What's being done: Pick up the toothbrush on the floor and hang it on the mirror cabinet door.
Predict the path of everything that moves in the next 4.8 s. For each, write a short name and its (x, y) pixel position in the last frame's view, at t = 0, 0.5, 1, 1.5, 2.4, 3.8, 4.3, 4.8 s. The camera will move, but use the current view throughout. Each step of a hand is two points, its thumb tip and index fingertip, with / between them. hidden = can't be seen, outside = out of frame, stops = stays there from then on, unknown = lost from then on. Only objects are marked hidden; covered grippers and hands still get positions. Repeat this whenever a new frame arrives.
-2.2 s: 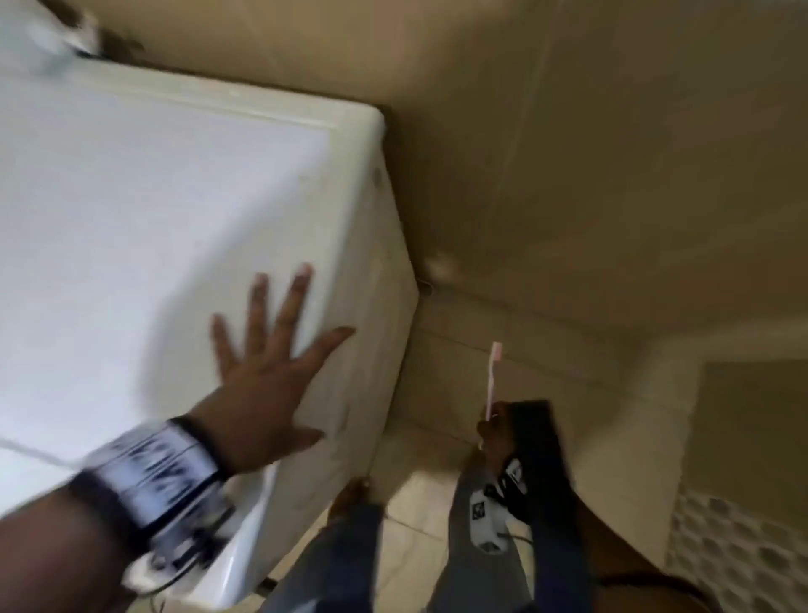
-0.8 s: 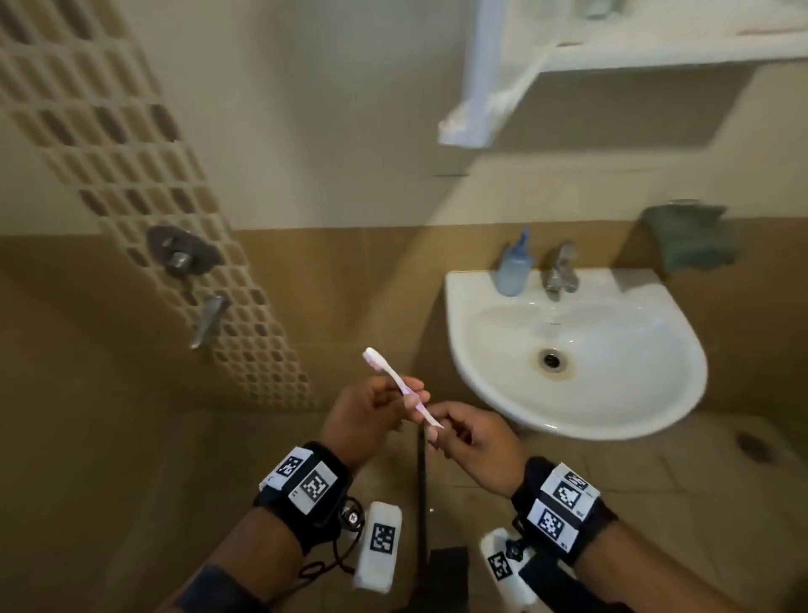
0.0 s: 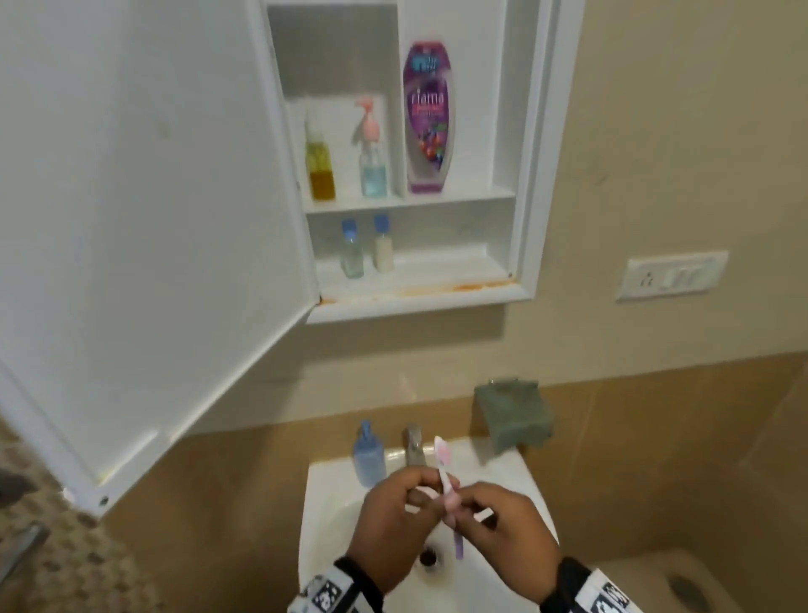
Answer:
pink and purple toothbrush: (449, 497) (402, 259) outside outside outside outside outside outside
left hand: (455, 498)/(457, 490) (391, 233)/(387, 219) unknown
right hand: (444, 512)/(441, 507) (388, 262)/(389, 211) outside unknown

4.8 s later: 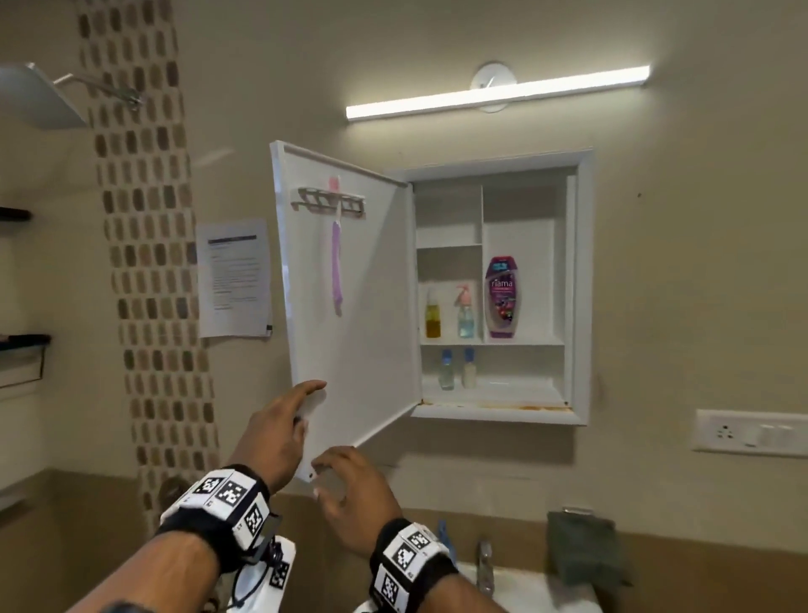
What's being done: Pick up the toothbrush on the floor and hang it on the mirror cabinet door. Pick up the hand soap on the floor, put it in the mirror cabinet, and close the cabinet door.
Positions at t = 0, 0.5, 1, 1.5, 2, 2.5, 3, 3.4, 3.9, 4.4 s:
left hand: (304, 421)/(326, 381) outside outside unknown
right hand: (318, 487)/(312, 463) (283, 606)/(282, 550) outside outside unknown

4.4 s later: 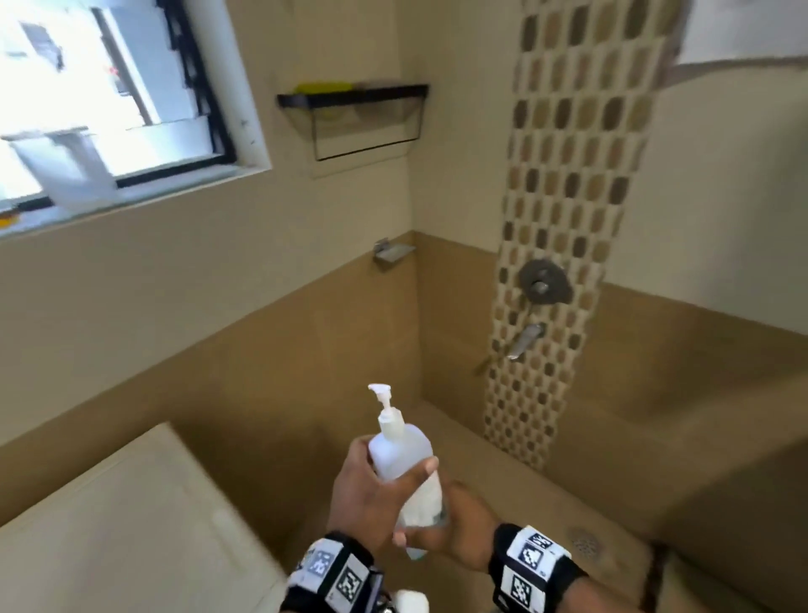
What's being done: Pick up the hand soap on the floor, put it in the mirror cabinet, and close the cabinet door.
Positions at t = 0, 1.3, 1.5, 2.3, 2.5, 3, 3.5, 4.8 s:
large hand soap pump bottle with blue label: (407, 471) outside outside hidden hidden hidden hidden hidden
left hand: (441, 467)/(397, 446) outside outside unknown
right hand: (399, 535)/(404, 480) outside outside unknown

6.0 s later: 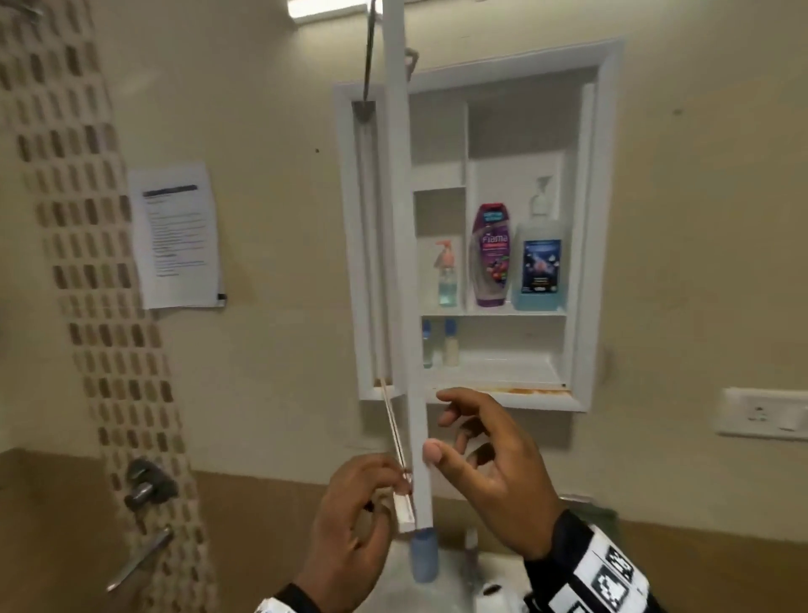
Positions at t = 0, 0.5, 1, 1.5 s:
white mirrored cabinet door: (399, 259) (470, 235) (467, 234) (481, 233)
left hand: (385, 496)/(409, 485) (532, 465)/(549, 407) (545, 445)/(553, 384) (538, 466)/(528, 397)
right hand: (432, 449)/(444, 397) (564, 394)/(626, 348) (558, 372)/(584, 361) (571, 373)/(607, 342)

